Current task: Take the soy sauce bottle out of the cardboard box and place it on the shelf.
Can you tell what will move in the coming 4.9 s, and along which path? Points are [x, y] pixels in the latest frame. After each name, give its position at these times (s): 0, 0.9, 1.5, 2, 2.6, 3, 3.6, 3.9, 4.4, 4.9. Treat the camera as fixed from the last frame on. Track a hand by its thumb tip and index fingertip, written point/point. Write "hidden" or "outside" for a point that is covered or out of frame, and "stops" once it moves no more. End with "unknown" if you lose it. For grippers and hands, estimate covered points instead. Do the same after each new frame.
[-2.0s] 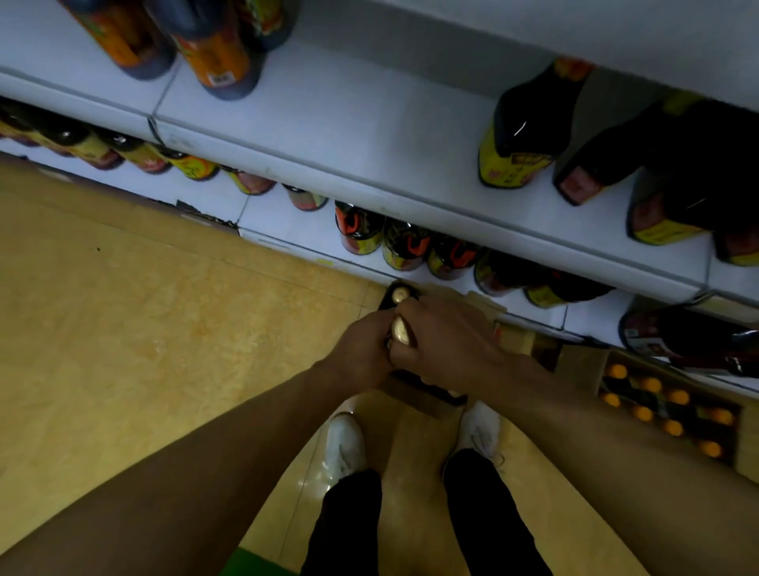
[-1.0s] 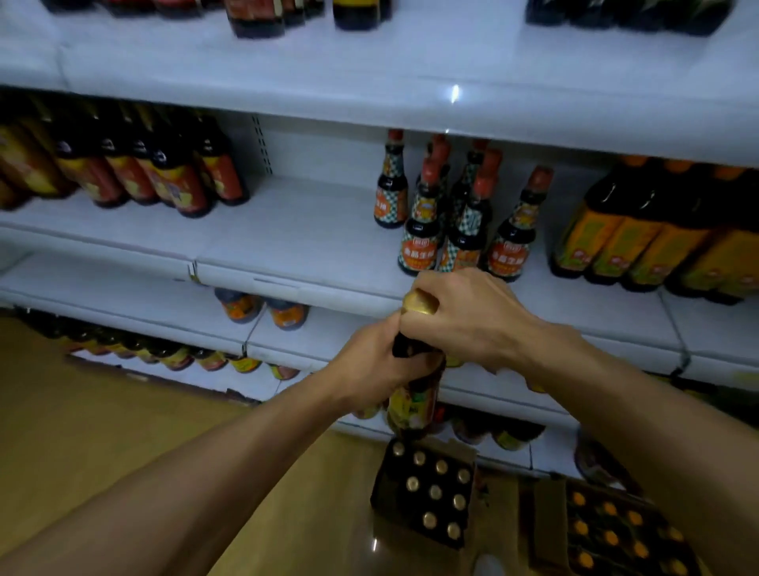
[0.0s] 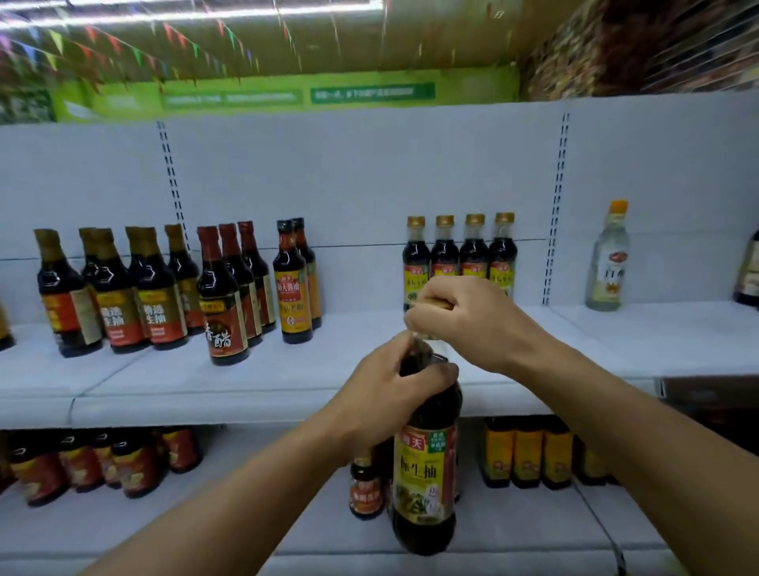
gold-capped soy sauce bottle with yellow label: [426, 439] [447, 294] [436, 293] [426, 289] [414, 289] [413, 287] [414, 284] [415, 282] [413, 281] [417, 277]
left hand: [457, 365]/[445, 361] [491, 211]/[493, 220] [467, 229]/[460, 233] [447, 287]/[436, 273] [432, 289]/[425, 287] [429, 287]/[422, 284] [428, 286]/[423, 283] [426, 288]/[422, 283] [424, 288]/[423, 287] [422, 297]/[409, 290]
right hand: [409, 313]/[422, 323] [478, 201]/[473, 194] [435, 310]/[444, 286] [427, 303]/[430, 283] [416, 302]/[419, 285] [415, 299]/[417, 281] [418, 297]/[420, 280] [417, 297]/[428, 286] [415, 299]/[427, 283] [419, 303]/[422, 294]

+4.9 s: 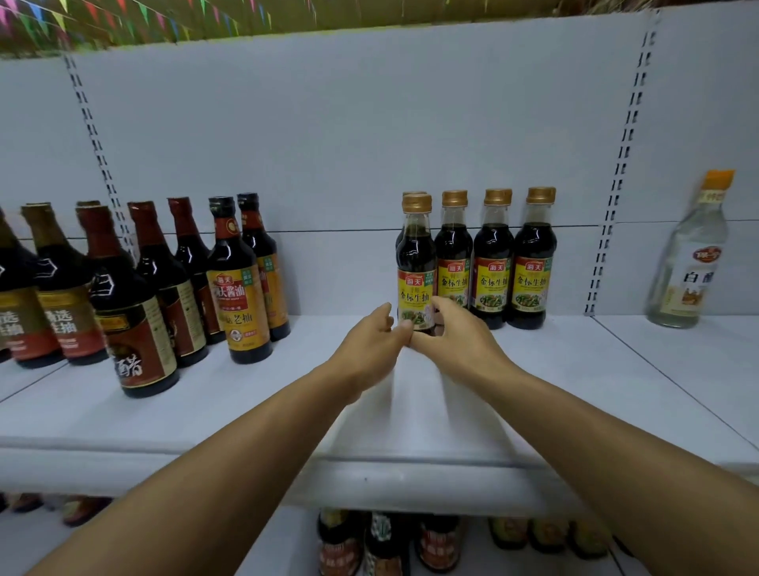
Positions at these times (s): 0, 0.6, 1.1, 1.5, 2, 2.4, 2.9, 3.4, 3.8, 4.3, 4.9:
left hand: [410, 317]/[395, 302] [386, 475]/[411, 435] outside outside outside outside outside outside outside outside outside
right hand: [404, 327]/[412, 311] [390, 480]/[379, 429] outside outside outside outside outside outside outside outside outside

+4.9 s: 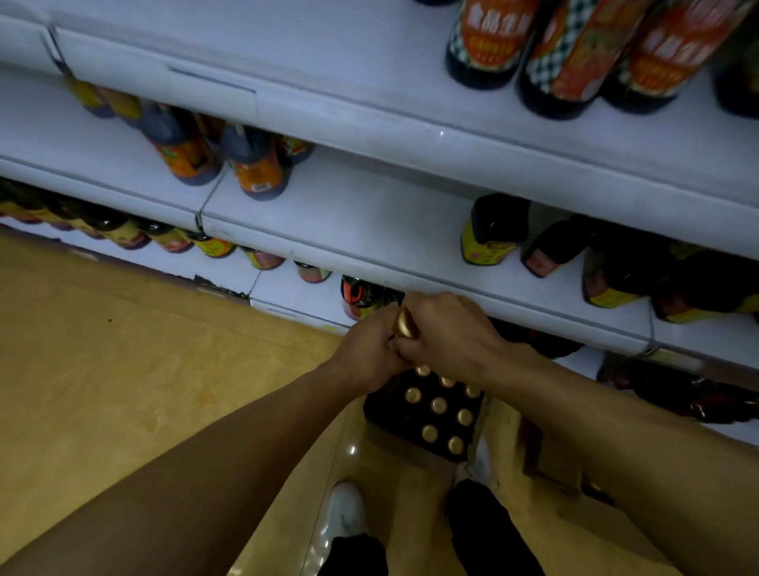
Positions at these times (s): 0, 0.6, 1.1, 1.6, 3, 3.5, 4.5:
gold-capped soy sauce bottle with yellow label: [406, 333] [447, 178] hidden hidden hidden hidden hidden
left hand: [420, 352]/[413, 331] [490, 172]/[510, 97] unknown
right hand: [390, 331]/[405, 314] [424, 81]/[466, 15] unknown

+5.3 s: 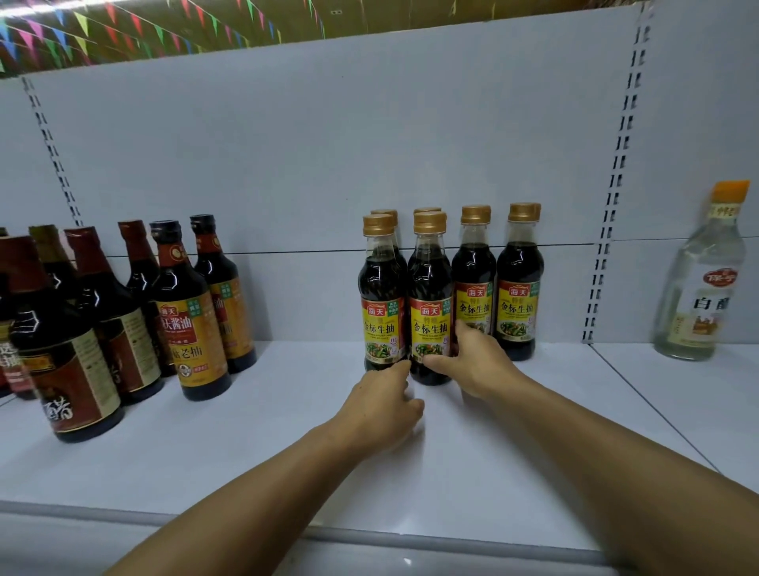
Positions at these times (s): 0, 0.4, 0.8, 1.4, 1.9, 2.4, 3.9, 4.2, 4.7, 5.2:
left hand: [417, 394]/[416, 372] [406, 408]/[399, 363] [372, 475]/[367, 414] outside outside outside outside outside outside outside
right hand: [420, 357]/[439, 336] [423, 370]/[440, 380] [371, 440]/[388, 419] outside outside outside outside outside outside outside

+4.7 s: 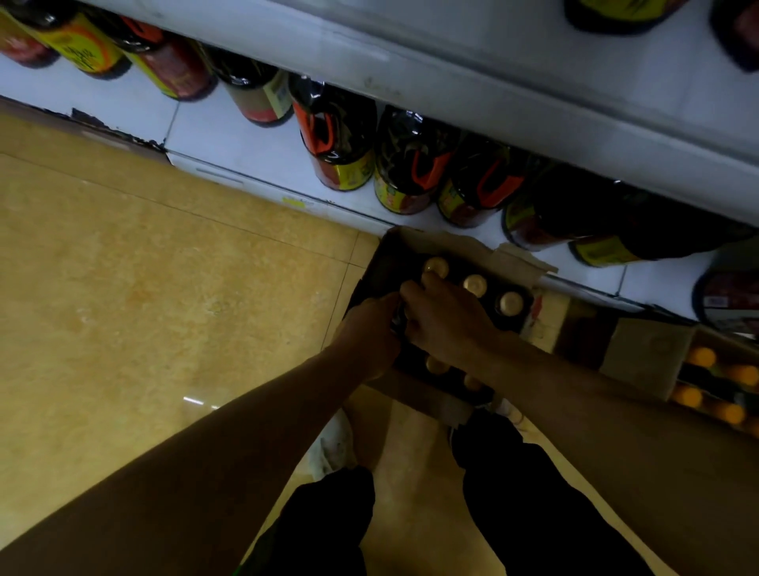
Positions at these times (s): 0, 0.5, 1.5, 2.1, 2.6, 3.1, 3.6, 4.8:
gold-capped soy sauce bottle with yellow label: [404, 318] [421, 307] hidden hidden hidden hidden hidden hidden
left hand: [395, 329]/[405, 312] [463, 335]/[442, 277] unknown
right hand: [402, 318]/[405, 295] [425, 320]/[429, 279] unknown

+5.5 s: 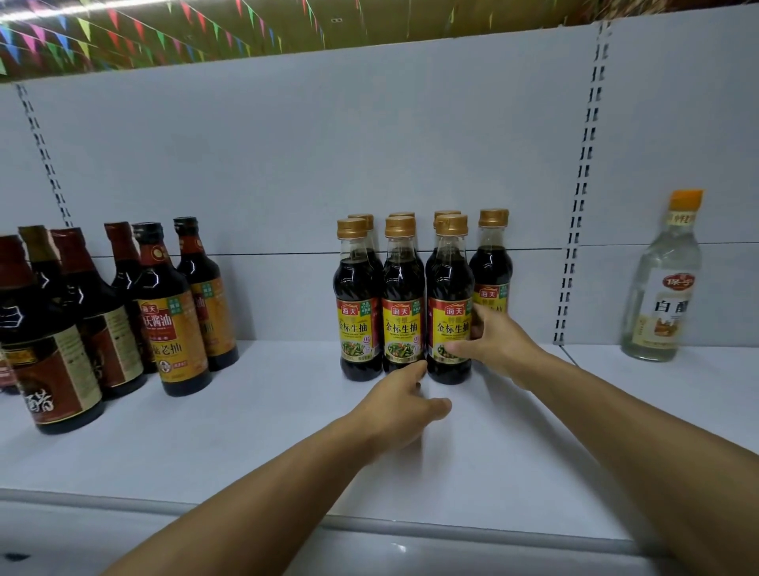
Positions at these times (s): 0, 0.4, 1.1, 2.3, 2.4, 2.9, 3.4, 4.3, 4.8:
left hand: [450, 397]/[425, 353] [449, 413]/[426, 363] outside/[407, 573] outside outside outside outside outside outside
right hand: [441, 350]/[448, 313] [447, 362]/[447, 347] [348, 539]/[381, 451] outside outside outside outside outside outside

